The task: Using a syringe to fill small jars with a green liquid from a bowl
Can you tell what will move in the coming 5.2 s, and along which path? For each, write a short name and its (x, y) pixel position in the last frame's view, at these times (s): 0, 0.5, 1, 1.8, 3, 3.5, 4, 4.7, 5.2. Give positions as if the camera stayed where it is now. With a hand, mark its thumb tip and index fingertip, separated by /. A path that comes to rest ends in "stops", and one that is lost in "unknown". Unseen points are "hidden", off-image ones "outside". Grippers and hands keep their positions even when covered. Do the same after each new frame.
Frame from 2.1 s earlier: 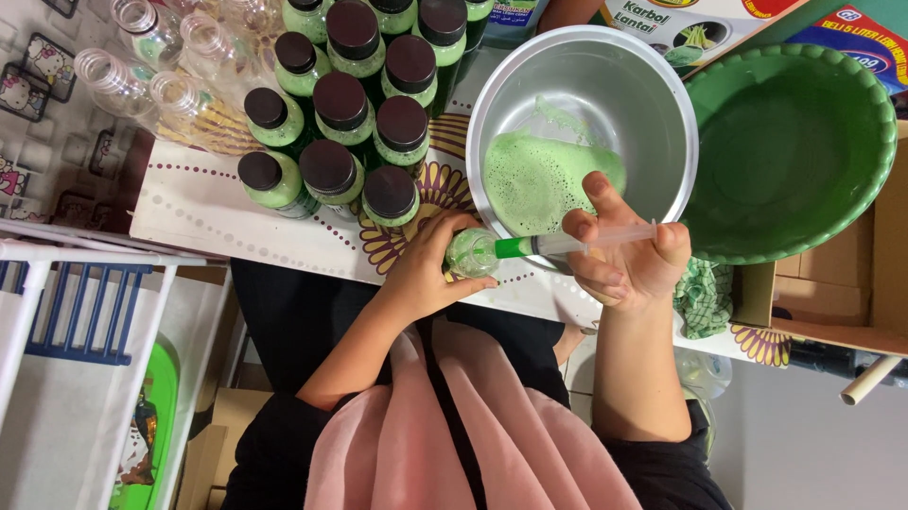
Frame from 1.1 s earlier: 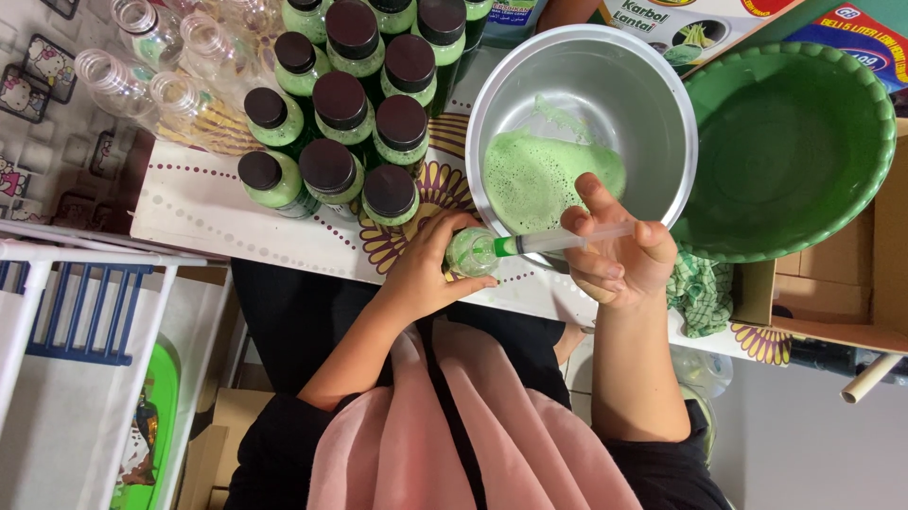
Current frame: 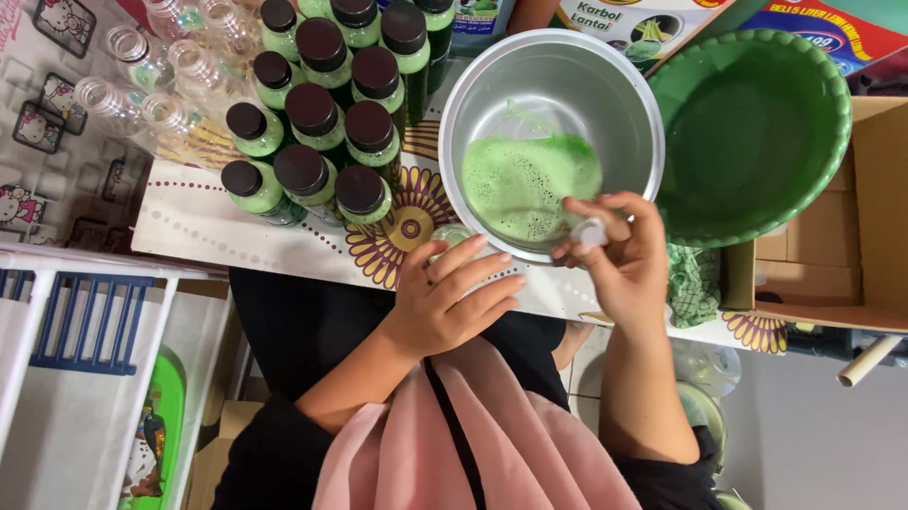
clear plastic syringe with tube: (585, 232) (570, 249) (539, 247) (614, 216) (602, 244) (552, 242) (541, 251) (542, 262) (543, 266)
left hand: (519, 299)/(522, 282) (557, 255)/(554, 231) (545, 273)/(535, 249) (476, 276)/(445, 219) (475, 284)/(455, 228) (475, 281)/(458, 230) (476, 280)/(463, 229) (476, 282)/(458, 229) (476, 281)/(456, 231)
right hand: (578, 243)/(608, 205) (536, 248)/(557, 216) (518, 254)/(528, 221) (600, 221)/(609, 224) (775, 273)/(634, 256) (669, 219)/(586, 248) (674, 266)/(564, 215) (671, 304)/(541, 245) (651, 305)/(551, 255)

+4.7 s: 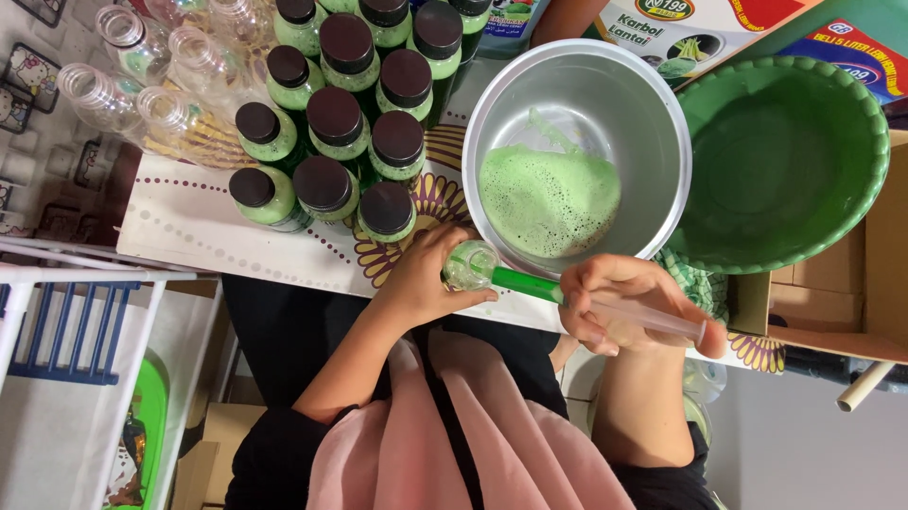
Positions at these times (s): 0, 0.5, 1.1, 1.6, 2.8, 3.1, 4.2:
clear plastic syringe with tube: (585, 299) (577, 297) (570, 293) (564, 290) (571, 275) (645, 264) (583, 284)
left hand: (493, 300)/(476, 244) (493, 298)/(473, 245) (490, 298)/(477, 245) (490, 297)/(477, 244) (491, 301)/(479, 244) (492, 305)/(468, 234) (587, 291)/(575, 270)
right hand: (727, 356)/(585, 280) (693, 347)/(587, 286) (668, 332)/(585, 289) (641, 315)/(584, 286) (638, 306)/(611, 257) (699, 289)/(694, 247) (553, 272)/(562, 256)

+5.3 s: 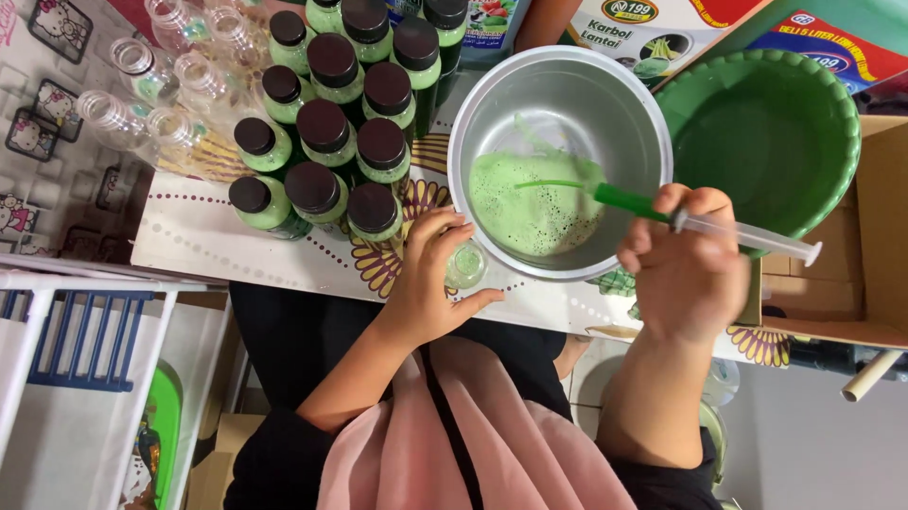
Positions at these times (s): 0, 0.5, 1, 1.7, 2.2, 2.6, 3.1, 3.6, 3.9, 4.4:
clear plastic syringe with tube: (681, 220) (684, 228) (628, 267) (588, 270) (580, 268) (571, 273) stops
left hand: (503, 292)/(470, 229) (483, 292)/(452, 240) stops
right hand: (698, 251)/(691, 215) (822, 239)/(717, 220) (775, 270)/(660, 262) (717, 280)/(638, 250) (711, 272)/(621, 231) (699, 288)/(607, 224) (696, 292)/(606, 229) (689, 302)/(605, 228) (678, 301)/(595, 237) (675, 283)/(599, 235)

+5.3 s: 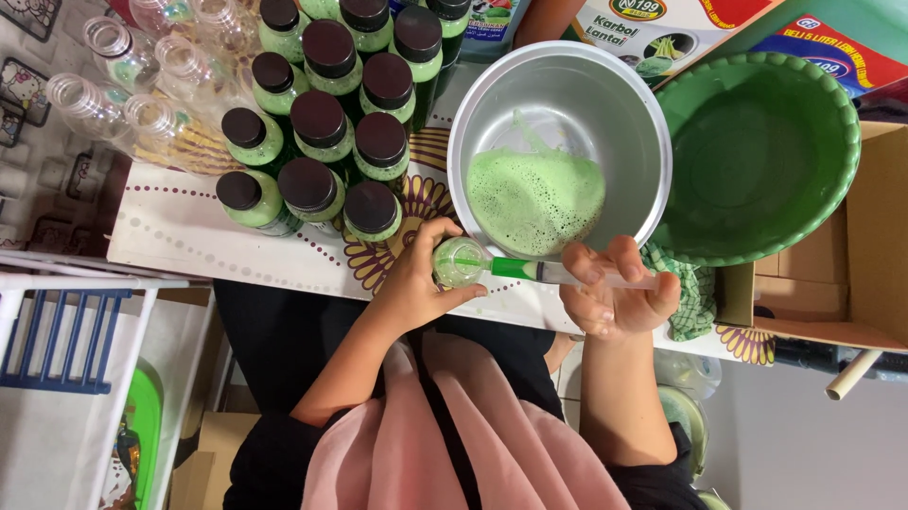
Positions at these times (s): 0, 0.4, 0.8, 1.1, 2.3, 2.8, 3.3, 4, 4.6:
clear plastic syringe with tube: (567, 273) (567, 275) (562, 281) (560, 280) (561, 285) (663, 282) (559, 293) (533, 289) (619, 256)
left hand: (483, 295)/(454, 235) (482, 294)/(461, 235) (482, 294)/(463, 239) (481, 294)/(462, 237) (487, 293)/(448, 242) (501, 326)/(484, 313) (566, 305)/(559, 283) (549, 324)/(538, 320) (504, 335)/(473, 294)
right hand: (678, 283)/(637, 274) (671, 288)/(629, 276) (664, 296)/(617, 276) (655, 297)/(615, 279) (616, 302)/(602, 284) (721, 336)/(764, 287) (531, 288)/(557, 242) (519, 286)/(518, 251) (595, 263)/(610, 220)

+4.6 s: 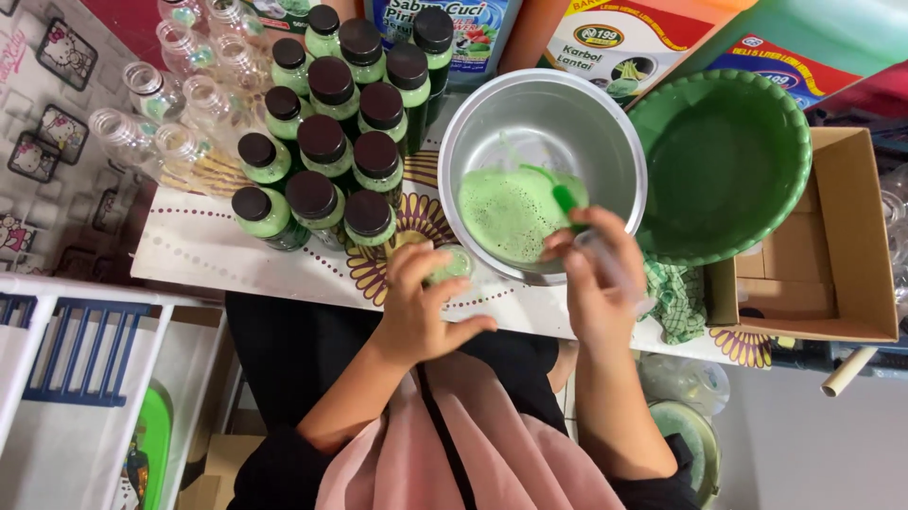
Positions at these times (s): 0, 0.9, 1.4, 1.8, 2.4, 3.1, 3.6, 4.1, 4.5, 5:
clear plastic syringe with tube: (596, 246) (646, 227) (615, 269) (579, 265) (568, 254) (558, 253) (553, 256) (549, 257) (541, 249) (491, 195)
small uncapped clear bottle: (450, 266) (450, 262) (448, 256) (449, 256) (448, 257) (448, 256) (448, 257) (448, 256) (444, 252) (414, 214)
left hand: (495, 326)/(463, 286) (476, 290)/(439, 240) (473, 285)/(435, 235) (474, 282)/(433, 236) (474, 283)/(433, 237) (475, 283)/(432, 237) (473, 285)/(433, 237) (473, 284)/(433, 236) (472, 274)/(430, 227) (447, 232)/(401, 191)
right hand: (574, 254)/(585, 215) (757, 271)/(677, 184) (744, 291)/(638, 213) (704, 285)/(593, 209) (675, 260)/(581, 203) (668, 258)/(582, 210) (658, 260)/(581, 215) (651, 256)/(573, 215) (641, 246)/(568, 209) (566, 187)/(511, 160)

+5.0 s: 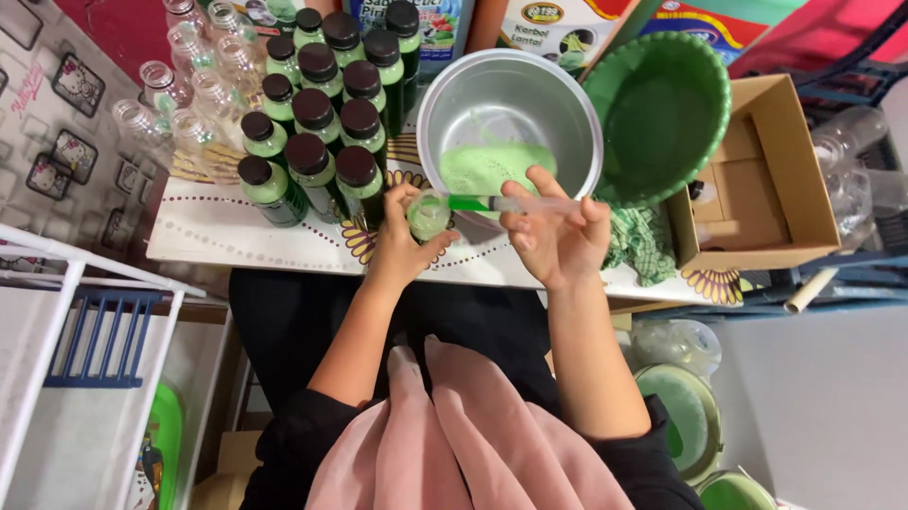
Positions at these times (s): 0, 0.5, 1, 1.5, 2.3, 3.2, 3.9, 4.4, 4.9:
clear plastic syringe with tube: (508, 204) (511, 201) (536, 272) (558, 282) (559, 275) (674, 256) (587, 293) (582, 285) (603, 277)
small uncapped clear bottle: (427, 217) (428, 205) (444, 260) (457, 261) (458, 261) (461, 267) (471, 263) stops
left hand: (459, 236)/(415, 191) (460, 228)/(424, 178) (472, 289)/(446, 233) (484, 285)/(465, 232) (483, 291)/(461, 228) (486, 294)/(447, 231) (586, 310)/(580, 288) (588, 301)/(577, 290) (551, 355)/(532, 287)
right hand: (587, 202)/(531, 169) (590, 207)/(535, 166) (627, 293)/(563, 241) (653, 306)/(591, 246) (644, 303)/(602, 239) (729, 316)/(747, 259) (558, 301)/(591, 264) (561, 282)/(574, 258) (582, 288)/(594, 254)

